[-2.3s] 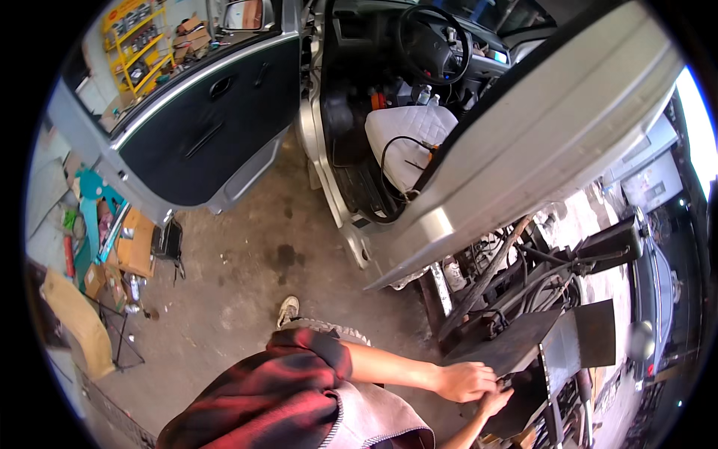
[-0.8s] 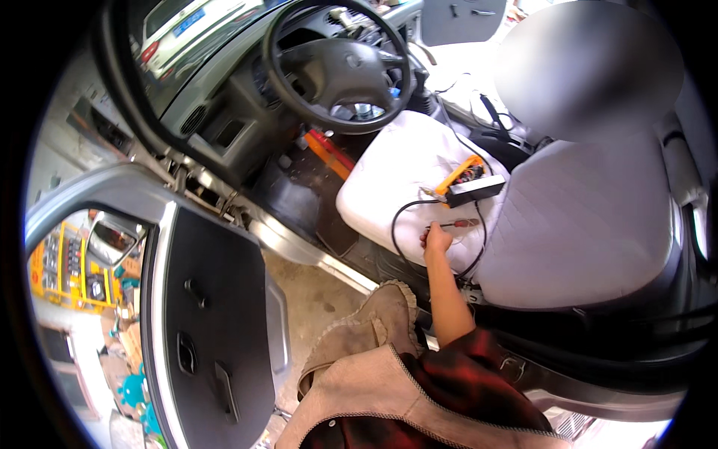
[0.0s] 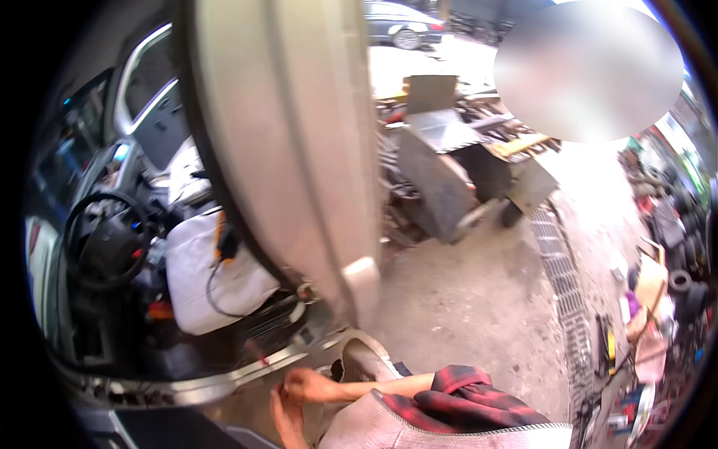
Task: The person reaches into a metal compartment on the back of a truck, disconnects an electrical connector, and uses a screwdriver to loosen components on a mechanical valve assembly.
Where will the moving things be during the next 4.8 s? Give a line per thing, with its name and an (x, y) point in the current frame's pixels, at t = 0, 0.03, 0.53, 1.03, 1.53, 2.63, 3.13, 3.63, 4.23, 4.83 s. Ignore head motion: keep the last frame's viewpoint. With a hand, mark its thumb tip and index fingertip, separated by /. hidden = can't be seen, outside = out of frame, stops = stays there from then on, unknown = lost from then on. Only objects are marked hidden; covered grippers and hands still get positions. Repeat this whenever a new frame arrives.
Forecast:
red-handled screwdriver: (263, 360) (265, 366) (384, 387) (525, 332) (538, 221) (486, 164) (481, 164) (483, 160) stops
left hand: (269, 389)/(281, 381) (277, 391)/(288, 384) (399, 390)/(397, 390) (507, 334)/(507, 327) (508, 267)/(501, 261) (473, 187)/(468, 184) (473, 188)/(469, 186) (470, 189)/(468, 187) (474, 194)/(462, 185) (474, 197)/(461, 186)
right hand: (285, 387)/(286, 389) (295, 393)/(296, 394) (420, 380)/(415, 382) (529, 333)/(522, 327) (542, 228)/(540, 218) (492, 162)/(485, 161) (492, 156)/(484, 157) (486, 153)/(485, 151) (490, 161)/(485, 155) (493, 162)/(488, 156)

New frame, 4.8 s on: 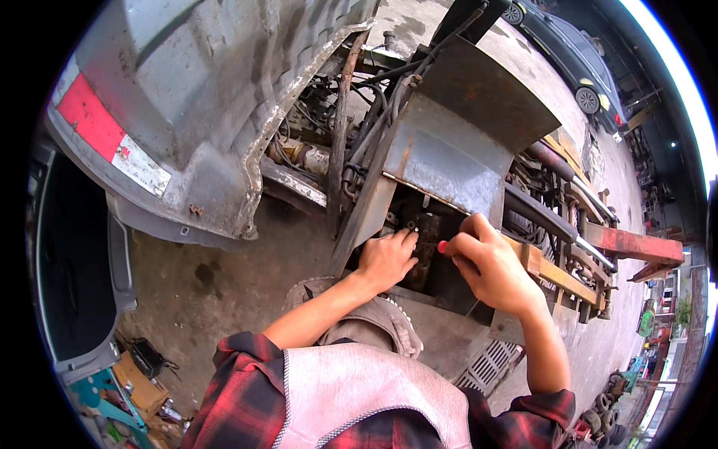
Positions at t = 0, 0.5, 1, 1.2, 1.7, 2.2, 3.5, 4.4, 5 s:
left hand: (414, 261)/(413, 235) (418, 262)/(418, 236) (420, 262)/(421, 235) (418, 260)/(419, 234) (418, 260)/(418, 235) (417, 259)/(413, 237) (393, 253)/(379, 238) (402, 254)/(393, 233) (415, 252)/(417, 226)
right hand: (452, 257)/(457, 243) (452, 250)/(452, 241) (455, 245)/(463, 239) (451, 253)/(453, 245) (455, 254)/(453, 239) (452, 255)/(457, 241) (423, 250)/(429, 233) (425, 240)/(427, 228) (449, 249)/(448, 232)

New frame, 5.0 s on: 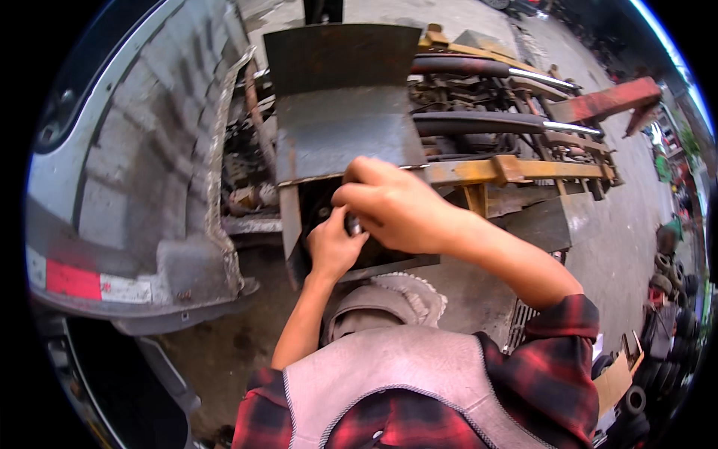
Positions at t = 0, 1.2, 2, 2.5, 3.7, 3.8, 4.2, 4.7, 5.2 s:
red-handled screwdriver: (352, 222) (405, 301) (371, 301) (395, 305) (390, 305) stops
translucent gray connector with orange nut: hidden (326, 264) (343, 282) (361, 277) stops
left hand: (366, 231)/(354, 207) (333, 273)/(334, 261) (345, 292)/(340, 273) (354, 288)/(350, 270) (353, 280)/(347, 269) (352, 278)/(346, 270) (342, 272)/(341, 277) (346, 270)/(343, 276) (343, 268)/(344, 267)
right hand: (366, 216)/(351, 203) (418, 276)/(417, 260) (353, 272)/(352, 266) (362, 280)/(365, 269) (367, 268)/(364, 272) (368, 266)/(363, 273) (357, 277)/(358, 271) (361, 270)/(362, 260) (362, 279)/(363, 265)

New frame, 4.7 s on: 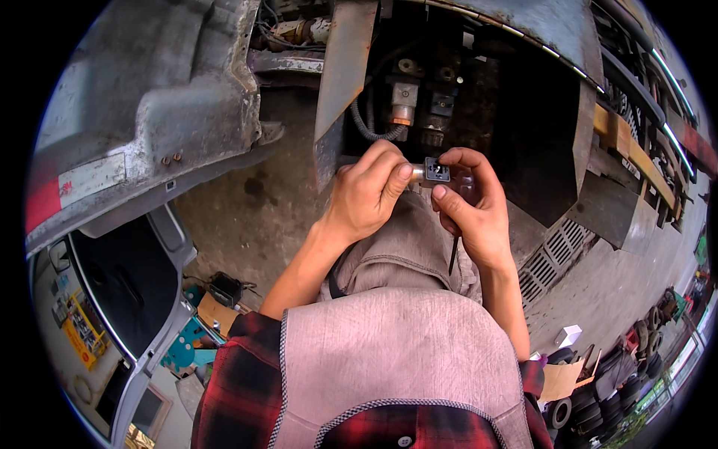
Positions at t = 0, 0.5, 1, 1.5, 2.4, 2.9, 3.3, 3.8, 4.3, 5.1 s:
left hand: (414, 167)/(404, 170) (410, 162)/(409, 156) (412, 172)/(416, 165) (411, 174)/(415, 164) (409, 172)/(414, 156) (411, 174)/(414, 161) (410, 172)/(414, 159) (413, 176)/(416, 161) (414, 168)/(417, 160) (411, 176)/(410, 164)
right hand: (437, 175)/(440, 158) (433, 190)/(439, 165) (430, 199)/(436, 173) (433, 205)/(440, 183) (432, 206)/(439, 185) (432, 204)/(439, 186) (433, 203)/(441, 186) (443, 185)/(443, 170) (433, 187)/(440, 167) (438, 188)/(441, 167)

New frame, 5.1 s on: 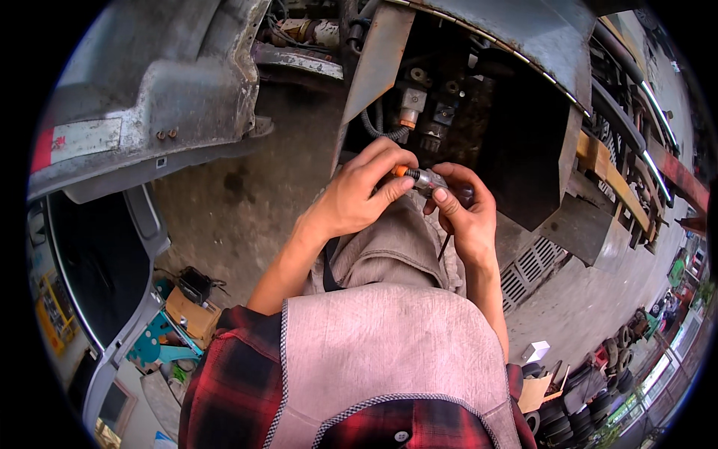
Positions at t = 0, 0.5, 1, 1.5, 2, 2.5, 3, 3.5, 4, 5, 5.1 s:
red-handled screwdriver: (449, 236) (448, 228) (445, 220) (445, 214) (445, 214) (447, 216) (451, 218) (453, 221) (462, 224) (471, 201) (472, 201)
translucent gray connector with orange nut: (427, 181) (431, 177) (434, 176) (437, 173) (438, 172) (437, 174) (439, 175) (443, 175) (441, 176) (434, 176) (434, 176)
left hand: (410, 176)/(409, 165) (411, 173)/(406, 161) (412, 175)/(414, 169) (415, 177)/(417, 170) (417, 177)/(417, 170) (411, 175)/(414, 168) (413, 176)/(413, 167) (404, 177)/(417, 153) (404, 179)/(424, 158) (406, 179)/(414, 164) (405, 178)/(413, 164)
right hand: (433, 190)/(436, 172) (443, 180)/(438, 162) (448, 179)/(437, 158) (450, 177)/(438, 156) (450, 176)/(438, 155) (451, 179)/(441, 156) (451, 176)/(444, 159) (457, 175)/(451, 161) (446, 181)/(453, 166) (439, 184)/(449, 167) (438, 184)/(448, 167)

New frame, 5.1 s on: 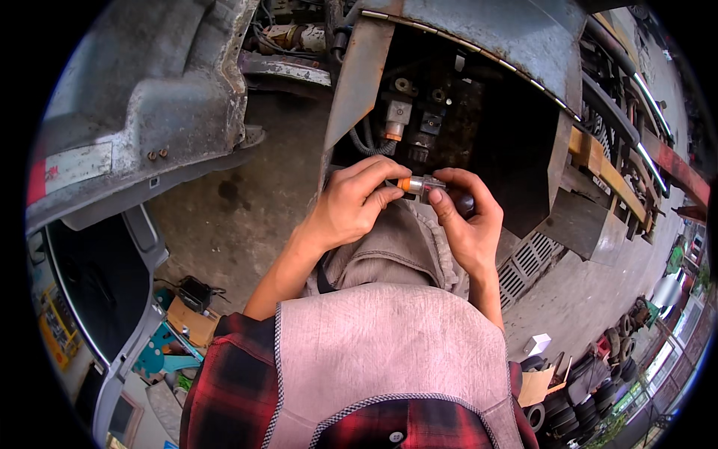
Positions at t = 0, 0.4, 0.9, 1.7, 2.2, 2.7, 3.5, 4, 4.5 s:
red-handled screwdriver: (462, 210) (457, 207) (454, 211) (447, 203) (446, 198) (441, 224) (453, 200) stops
left hand: (395, 190)/(403, 175) (396, 192)/(402, 173) (397, 186)/(401, 171) (391, 183)/(397, 164) (398, 185)/(403, 169) (399, 188)/(401, 167) (398, 187)/(400, 163) (399, 188)/(399, 157) (404, 187)/(400, 163)
right hand: (428, 194)/(438, 176) (427, 189)/(436, 175) (423, 194)/(434, 177) (426, 181)/(427, 172) stops

